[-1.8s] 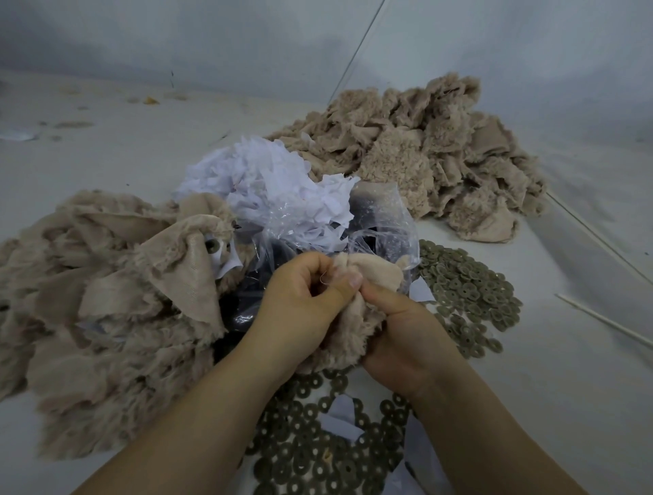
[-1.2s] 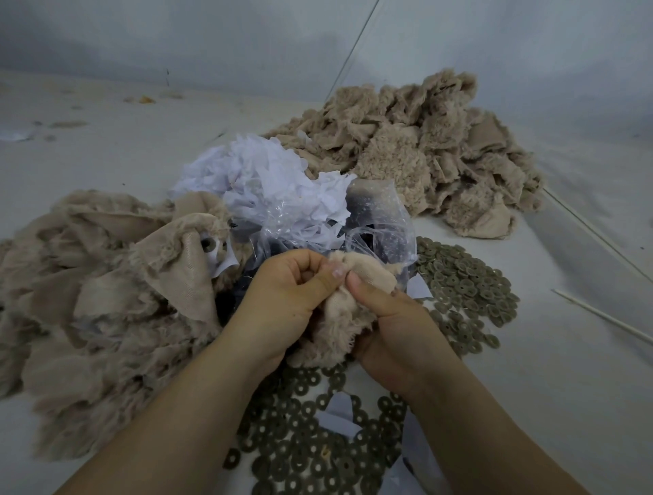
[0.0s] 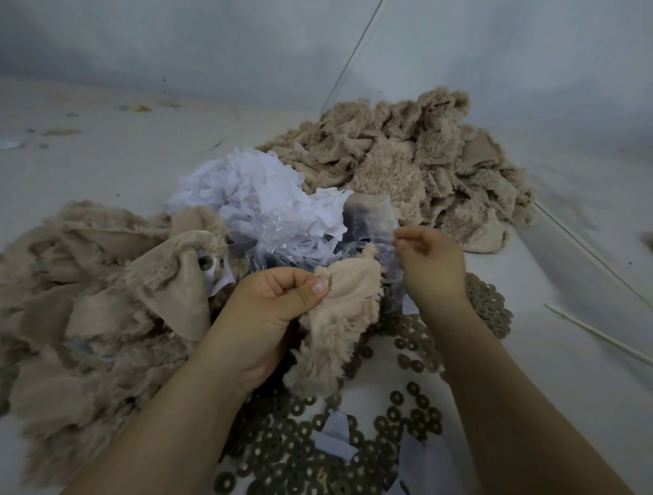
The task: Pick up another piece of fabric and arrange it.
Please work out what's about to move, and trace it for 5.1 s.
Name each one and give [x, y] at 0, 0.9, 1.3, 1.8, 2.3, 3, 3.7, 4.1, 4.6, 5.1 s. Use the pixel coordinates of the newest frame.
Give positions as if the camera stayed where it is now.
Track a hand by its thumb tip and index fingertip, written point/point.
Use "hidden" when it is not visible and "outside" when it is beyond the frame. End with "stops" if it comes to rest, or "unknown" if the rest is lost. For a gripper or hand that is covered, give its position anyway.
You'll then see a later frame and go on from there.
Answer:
beige furry fabric piece: [339, 314] [335, 316] [339, 318] [342, 321] [343, 331] [345, 328] [350, 329] stops
left hand: [327, 286]/[331, 291] [325, 284]/[329, 293] [331, 287]/[332, 294] [331, 288]/[327, 301] [331, 289]/[332, 307] [327, 290]/[318, 278] [342, 302]/[345, 288] [334, 304]/[338, 299] [338, 308]/[348, 286] [342, 310]/[356, 272]
right hand: [401, 240]/[390, 240] [384, 247]/[378, 245] [342, 311]/[334, 300] [340, 305]/[334, 306] [345, 296]/[338, 292] [339, 301]/[345, 271] [349, 300]/[357, 258] [353, 290]/[345, 274] [353, 299]/[344, 275] [348, 308]/[343, 267]

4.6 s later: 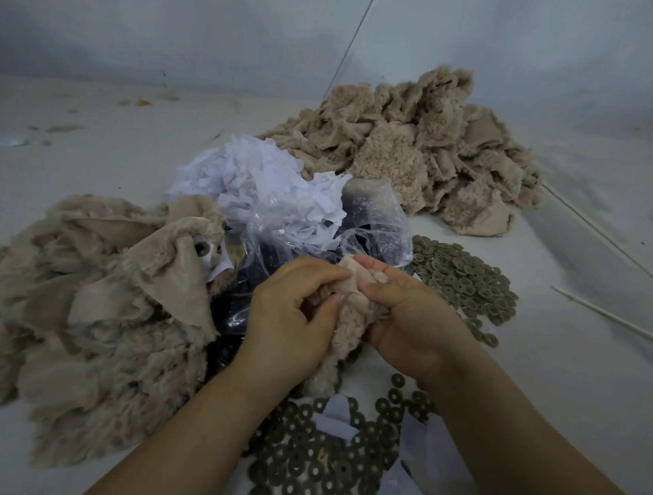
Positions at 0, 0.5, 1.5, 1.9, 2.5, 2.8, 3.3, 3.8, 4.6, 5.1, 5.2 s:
beige furry fabric piece: [350, 311] [349, 307] [352, 302] [350, 306] [346, 303] [349, 301] [342, 287] [315, 288] [318, 286] [290, 279] [280, 272]
clear plastic bag of black parts: [355, 235] [355, 235] [355, 235] [355, 235] [355, 235] [355, 235] [355, 235] [349, 232] [364, 240] [359, 250] [351, 252]
left hand: [336, 291]/[346, 268] [340, 293]/[352, 253] [323, 296]/[336, 294] [335, 282]/[348, 264] [316, 283]/[332, 267] [310, 290]/[330, 270] [311, 280]/[321, 262] [288, 265]/[298, 247] [292, 269]/[304, 250] [253, 237]/[259, 219] [236, 228]/[249, 213]
right hand: [352, 283]/[343, 259] [348, 291]/[341, 251] [367, 279]/[339, 249] [354, 275]/[339, 257] [347, 273]/[326, 260] [347, 273]/[328, 260] [370, 230]/[365, 218] [336, 299]/[341, 297] [323, 307]/[320, 290] [360, 292]/[351, 277] [356, 289]/[342, 265]

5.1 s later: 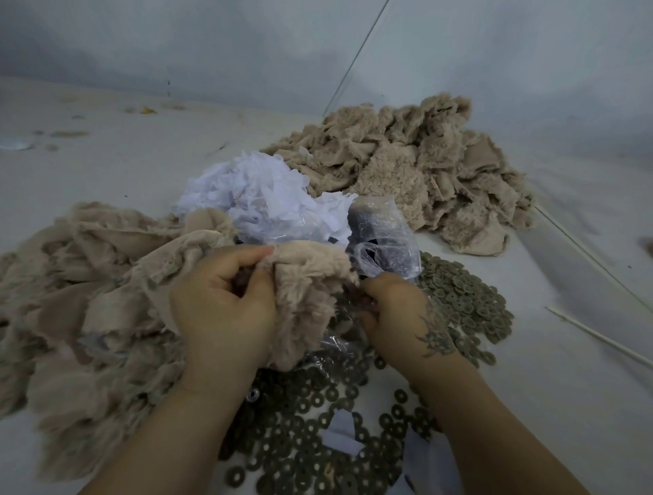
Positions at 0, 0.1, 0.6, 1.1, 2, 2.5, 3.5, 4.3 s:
beige furry fabric piece: [303, 296] [295, 290] [296, 290] [315, 319] [328, 298] [361, 303] [385, 319] [385, 331]
clear plastic bag of black parts: [365, 267] [358, 270] [361, 272] [342, 263] [366, 261] [382, 256] [355, 262] [355, 262]
left hand: [268, 254]/[277, 239] [253, 246]/[268, 233] [253, 260]/[265, 237] [272, 301]/[290, 286] [292, 275]/[303, 260] [324, 268]/[339, 257] [346, 313]/[362, 297] [349, 313]/[364, 279]
right hand: [363, 307]/[355, 292] [360, 304]/[346, 281] [387, 277]/[376, 252] [354, 288]/[342, 283] [345, 301]/[335, 303] [394, 303]/[386, 302] [385, 310]/[366, 299] [388, 301]/[367, 295]

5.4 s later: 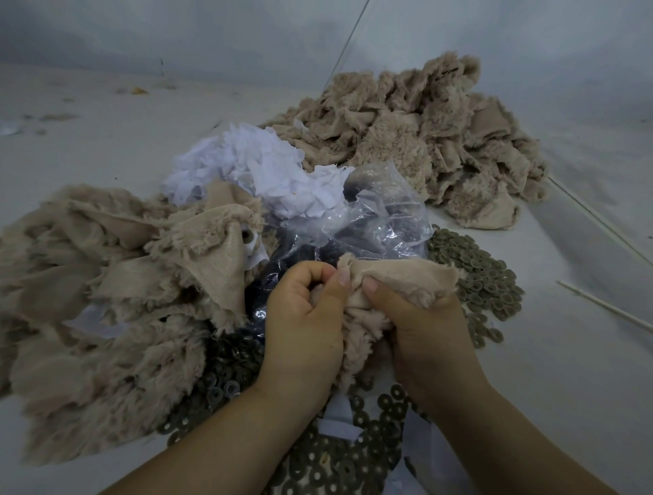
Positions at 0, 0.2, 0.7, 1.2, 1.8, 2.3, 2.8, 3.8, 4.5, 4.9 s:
left hand: [344, 267]/[350, 284] [342, 268]/[351, 281] [360, 280]/[360, 283] [364, 281]/[361, 287] [353, 277]/[358, 289] [358, 279]/[361, 286] [364, 287]/[358, 289] [350, 285]/[356, 294] [360, 290]/[359, 296] [363, 296]/[369, 285]
right hand: [365, 283]/[360, 270] [367, 283]/[362, 269] [367, 284]/[366, 273] [369, 285]/[367, 280] [369, 282]/[364, 273] [367, 282]/[369, 274] [371, 283]/[371, 280] stops

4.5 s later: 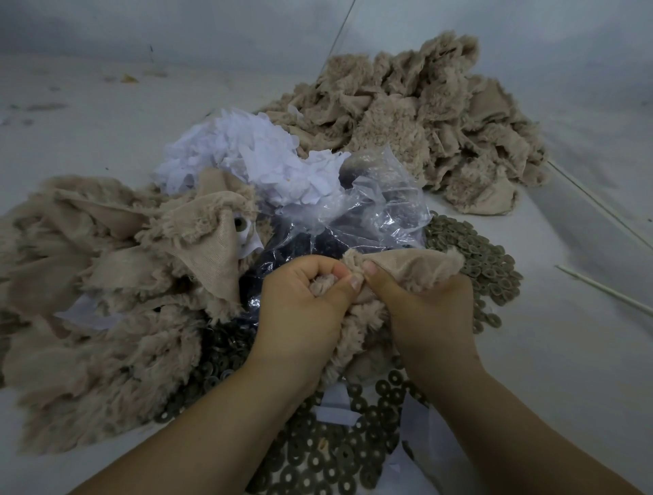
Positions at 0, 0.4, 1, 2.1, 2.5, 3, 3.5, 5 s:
left hand: [356, 276]/[355, 282] [359, 282]/[366, 271] [356, 273]/[358, 270] [361, 281]/[365, 286] [369, 279]/[356, 286] [349, 260]/[361, 272] [362, 264]/[365, 276] [347, 246]/[356, 270]
right hand: [365, 265]/[371, 267] [363, 262]/[368, 265] [373, 263]/[375, 262] [371, 265]/[372, 264] [371, 263]/[368, 261] [365, 264]/[335, 266] [372, 262]/[341, 268] [362, 264]/[327, 267]

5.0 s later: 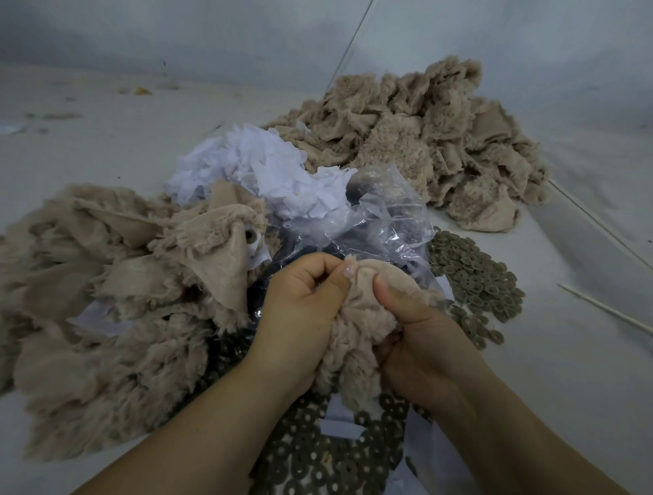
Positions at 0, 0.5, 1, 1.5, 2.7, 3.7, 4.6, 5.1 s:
beige furry fabric piece: [361, 325] [357, 324] [351, 315] [355, 317] [363, 328] [360, 326] [361, 332] [362, 333]
left hand: [355, 260]/[363, 284] [358, 268]/[365, 290] [349, 265]/[354, 285] [363, 275]/[364, 288] [377, 293]/[373, 298] [370, 283]/[368, 282] [379, 295]/[371, 289] [367, 288]/[367, 296]
right hand: [369, 278]/[333, 280] [370, 278]/[331, 277] [374, 299]/[355, 303] [380, 294]/[367, 305] [380, 273]/[411, 325] [378, 288]/[367, 288] [379, 289]/[362, 283] [378, 291]/[362, 283]

